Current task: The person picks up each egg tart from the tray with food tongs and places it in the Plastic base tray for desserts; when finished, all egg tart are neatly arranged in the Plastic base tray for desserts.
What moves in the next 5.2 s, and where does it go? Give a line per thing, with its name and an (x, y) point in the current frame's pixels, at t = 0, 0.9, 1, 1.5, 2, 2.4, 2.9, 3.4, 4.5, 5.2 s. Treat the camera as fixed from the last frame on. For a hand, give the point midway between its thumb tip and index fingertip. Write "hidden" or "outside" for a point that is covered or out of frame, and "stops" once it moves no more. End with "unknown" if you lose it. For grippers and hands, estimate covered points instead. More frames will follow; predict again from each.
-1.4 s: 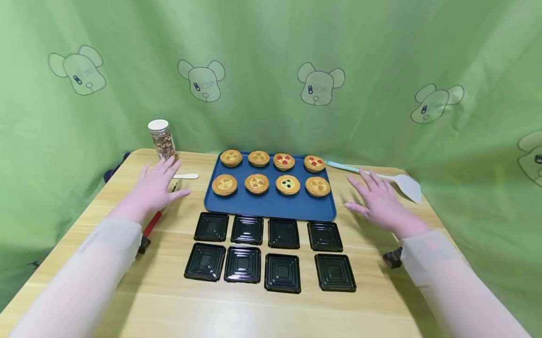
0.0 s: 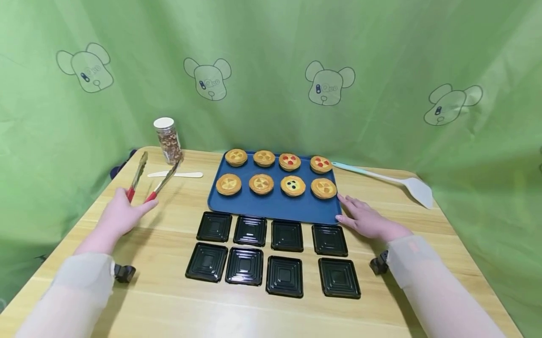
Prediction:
red-handled metal tongs: (146, 186) (201, 191) (202, 192) (202, 194) (198, 195) (178, 213) (176, 233) (177, 235) (223, 188) (238, 191)
egg tart with yellow fruit: (229, 184) (229, 184) (229, 184) (229, 184) (225, 185) (213, 200) (214, 221) stops
left hand: (158, 196) (206, 202) (207, 203) (210, 200) (204, 200) (186, 217) (183, 237) (186, 238) (229, 198) (248, 195)

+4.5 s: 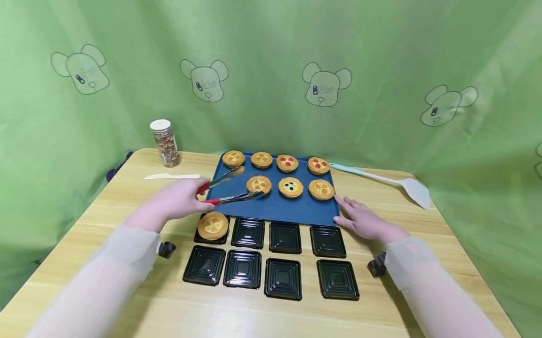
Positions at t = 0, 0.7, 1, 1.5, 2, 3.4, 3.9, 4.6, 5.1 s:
red-handled metal tongs: (220, 191) (235, 193) (236, 192) (231, 194) (220, 217) (215, 234) (230, 194) (265, 189) (268, 190)
egg tart with orange fruit: (259, 186) (259, 186) (259, 186) (258, 188) (252, 209) (249, 231) stops
left hand: (227, 200) (245, 197) (246, 194) (242, 196) (230, 216) (224, 233) (241, 198) (275, 192) (277, 194)

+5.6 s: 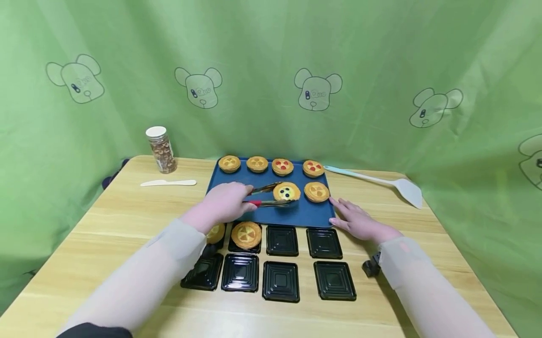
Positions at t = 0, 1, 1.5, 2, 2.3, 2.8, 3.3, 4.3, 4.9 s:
red-handled metal tongs: (261, 196) (252, 236) (253, 237) (255, 214) (270, 193) (286, 189) (290, 191) (292, 207) (294, 231)
egg tart with blueberries: (286, 193) (282, 235) stops
egg tart with orange fruit: (317, 192) (317, 192) (317, 192) (317, 192) (317, 192) (317, 192) (317, 192) (323, 211) (327, 237)
left hand: (270, 197) (261, 234) (262, 236) (264, 213) (280, 192) (297, 193) (301, 192) (303, 206) (306, 228)

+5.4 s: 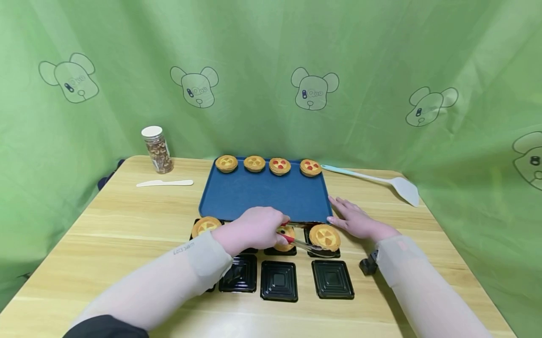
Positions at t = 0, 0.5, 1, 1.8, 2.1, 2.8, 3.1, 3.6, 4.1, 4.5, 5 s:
red-handled metal tongs: (291, 232) (289, 217) (219, 158) (206, 171) (206, 171) (200, 174) (187, 188) (170, 233) (146, 275) (149, 285) (153, 286)
egg tart with yellow fruit: (226, 163) (226, 163) (226, 163) (226, 163) (226, 163) (227, 162) (223, 176) (215, 216) (194, 253) (198, 262) (201, 265)
left hand: (303, 229) (298, 212) (231, 164) (216, 175) (216, 174) (209, 175) (197, 190) (180, 236) (157, 278) (161, 286) (163, 287)

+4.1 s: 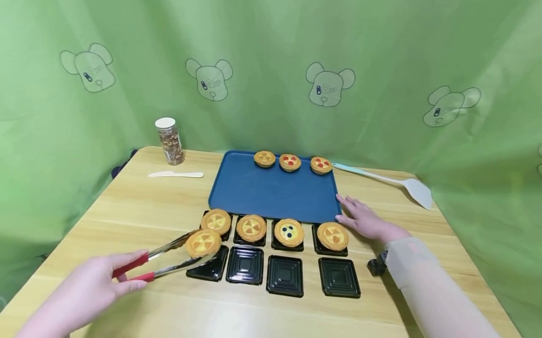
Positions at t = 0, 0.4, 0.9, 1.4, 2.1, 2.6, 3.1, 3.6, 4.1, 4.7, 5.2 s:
red-handled metal tongs: (157, 263) (159, 273) (163, 274) (151, 253) (225, 157) (245, 159) (247, 161) (245, 161) (226, 179) (204, 245) (206, 263)
egg tart with yellow fruit: (203, 244) (206, 253) (209, 256) stops
egg tart with orange fruit: (264, 159) (264, 159) (264, 159) (264, 159) (264, 159) (264, 159) (264, 158) (266, 156) (261, 174) (249, 242) (246, 259)
left hand: (167, 266) (170, 274) (173, 276) (162, 253) (233, 161) (253, 163) (256, 163) (254, 163) (237, 181) (217, 244) (215, 262)

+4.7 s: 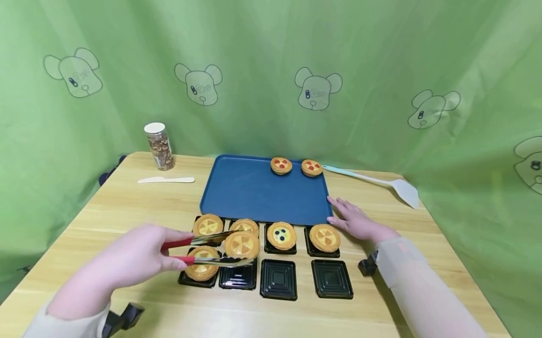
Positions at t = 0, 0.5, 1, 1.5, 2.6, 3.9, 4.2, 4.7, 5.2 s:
red-handled metal tongs: (196, 251) (198, 269) (200, 271) (201, 271) (235, 164) (262, 167) (262, 165) (248, 182) (240, 228)
egg tart with orange fruit: (242, 246) (239, 264) (240, 265) stops
egg tart with red fruit: (281, 165) (281, 165) (281, 165) (281, 165) (281, 165) (280, 166) (283, 164) (280, 183) (281, 230)
left hand: (209, 249) (208, 268) (209, 270) (210, 271) (241, 166) (272, 170) (270, 169) (257, 184) (248, 225)

